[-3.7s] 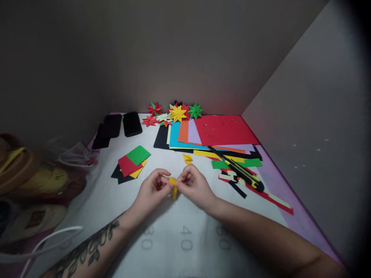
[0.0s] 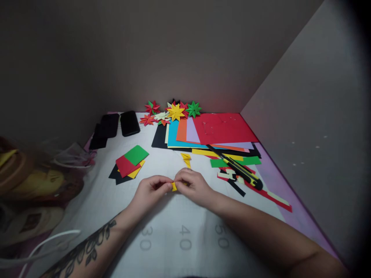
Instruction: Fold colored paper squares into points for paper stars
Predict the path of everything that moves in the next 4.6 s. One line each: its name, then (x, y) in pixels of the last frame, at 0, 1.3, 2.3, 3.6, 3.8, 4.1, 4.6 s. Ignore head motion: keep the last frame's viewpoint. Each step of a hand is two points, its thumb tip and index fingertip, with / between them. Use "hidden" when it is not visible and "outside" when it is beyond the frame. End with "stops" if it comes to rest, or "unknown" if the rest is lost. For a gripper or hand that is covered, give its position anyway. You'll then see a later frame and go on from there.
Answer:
yellow folded paper point: (174, 186) (172, 188) (170, 180) (171, 188) (171, 180) (171, 160) (172, 160)
left hand: (172, 185)/(173, 184) (169, 181)/(169, 186) (164, 175)/(163, 180) (173, 186)/(172, 176) (168, 182)/(167, 174) (132, 162)/(133, 161) (135, 164)/(136, 165)
right hand: (177, 183)/(175, 188) (175, 183)/(174, 188) (178, 178)/(179, 184) (176, 185)/(176, 189) (179, 174)/(178, 179) (178, 155)/(177, 158) (179, 155)/(177, 153)

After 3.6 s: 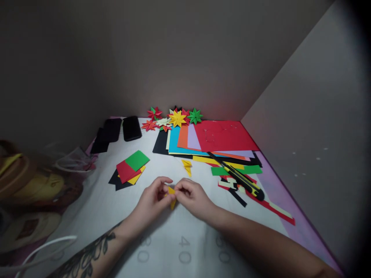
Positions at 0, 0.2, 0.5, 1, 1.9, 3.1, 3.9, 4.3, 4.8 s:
yellow folded paper point: (172, 196) (173, 187) (173, 166) (174, 166) stops
green paper square: (137, 160) (137, 160) (137, 160) (137, 160) (174, 185) (176, 189) (177, 192) stops
left hand: (174, 193)/(173, 183) (169, 190)/(168, 181) (133, 168)/(135, 166) (136, 170)/(137, 171) (173, 190)/(165, 191) (172, 192)/(170, 194) (173, 196)/(169, 202) (174, 196)/(170, 202) (172, 192)/(169, 196)
right hand: (177, 193)/(177, 197) (180, 182)/(180, 186) (179, 161)/(178, 164) (180, 162)/(178, 159) (185, 191)/(177, 189) (181, 189)/(185, 190) (181, 189)/(186, 191) (182, 189)/(186, 191) (183, 189)/(186, 186)

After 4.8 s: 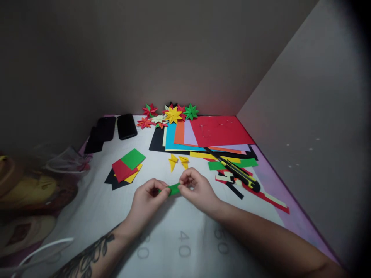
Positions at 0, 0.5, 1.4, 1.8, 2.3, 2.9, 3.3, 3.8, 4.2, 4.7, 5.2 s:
left hand: (169, 189)/(166, 193) (165, 185)/(160, 188) (161, 190)/(160, 184) (159, 187)/(159, 182) (159, 189)/(163, 183) (161, 190)/(170, 192) (161, 190)/(171, 190) (162, 192)/(171, 191) (160, 193)/(170, 179) (163, 193)/(169, 184) (164, 196)/(177, 194)
right hand: (180, 186)/(183, 182) (184, 181)/(190, 177) (183, 186)/(179, 188) (182, 185)/(174, 189) (181, 187)/(174, 190) (173, 198)/(162, 198) (187, 193)/(181, 194) (179, 198)/(170, 196) (191, 188)/(184, 189) (180, 191)/(175, 185) (184, 185)/(177, 188)

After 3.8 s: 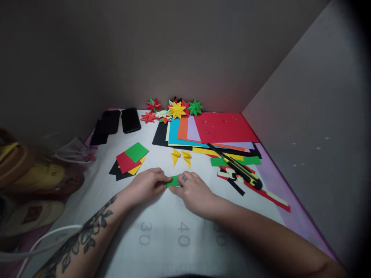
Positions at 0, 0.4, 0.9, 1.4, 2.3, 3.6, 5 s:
left hand: (164, 185)/(173, 184) (162, 185)/(172, 172) (165, 185)/(171, 177) (166, 188)/(179, 186) (174, 196)/(182, 192) (175, 197)/(183, 194) (174, 198)/(184, 189)
right hand: (181, 191)/(172, 189) (193, 182)/(186, 183) (182, 184)/(177, 179) (186, 179)/(179, 181) (188, 185)/(184, 190) (188, 184)/(187, 187) (184, 179)/(184, 180)

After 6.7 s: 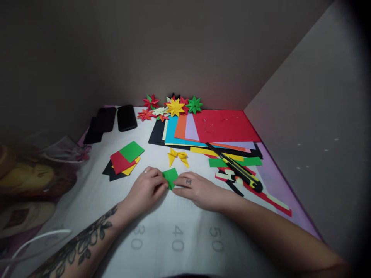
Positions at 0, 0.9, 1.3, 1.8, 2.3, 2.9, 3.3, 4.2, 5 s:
green paper square: (170, 178) (171, 178) (170, 177) (170, 179) (177, 186) (181, 188) (174, 181) stops
left hand: (166, 183)/(167, 187) (166, 181)/(164, 184) (159, 180)/(163, 180) (159, 180)/(162, 183) (160, 178)/(165, 177) (171, 188)/(174, 187) (166, 184)/(168, 181) (166, 184)/(167, 189) (165, 183)/(165, 188)
right hand: (181, 194)/(171, 194) (183, 191)/(170, 193) (182, 192)/(163, 187) (182, 187)/(173, 187) (184, 185)/(181, 188) (186, 179)/(180, 177) (179, 185)/(168, 182) (178, 179)/(180, 183) (180, 175)/(184, 180)

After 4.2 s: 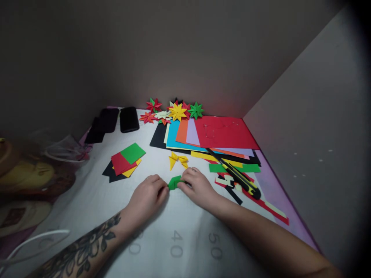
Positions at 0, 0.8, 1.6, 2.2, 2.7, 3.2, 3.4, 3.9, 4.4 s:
left hand: (167, 187)/(167, 192) (165, 186)/(165, 191) (168, 188)/(174, 188) (164, 194)/(162, 195) (163, 196)/(163, 196) (165, 197)/(168, 197) (164, 194)/(168, 194) (169, 193)/(171, 190) (168, 188)/(165, 182)
right hand: (178, 182)/(180, 187) (181, 179)/(184, 184) (183, 179)/(185, 180) (181, 191)/(172, 188) (181, 192)/(170, 185) (181, 184)/(176, 172) (177, 188)/(175, 181) (180, 189)/(175, 191) (179, 191)/(170, 190)

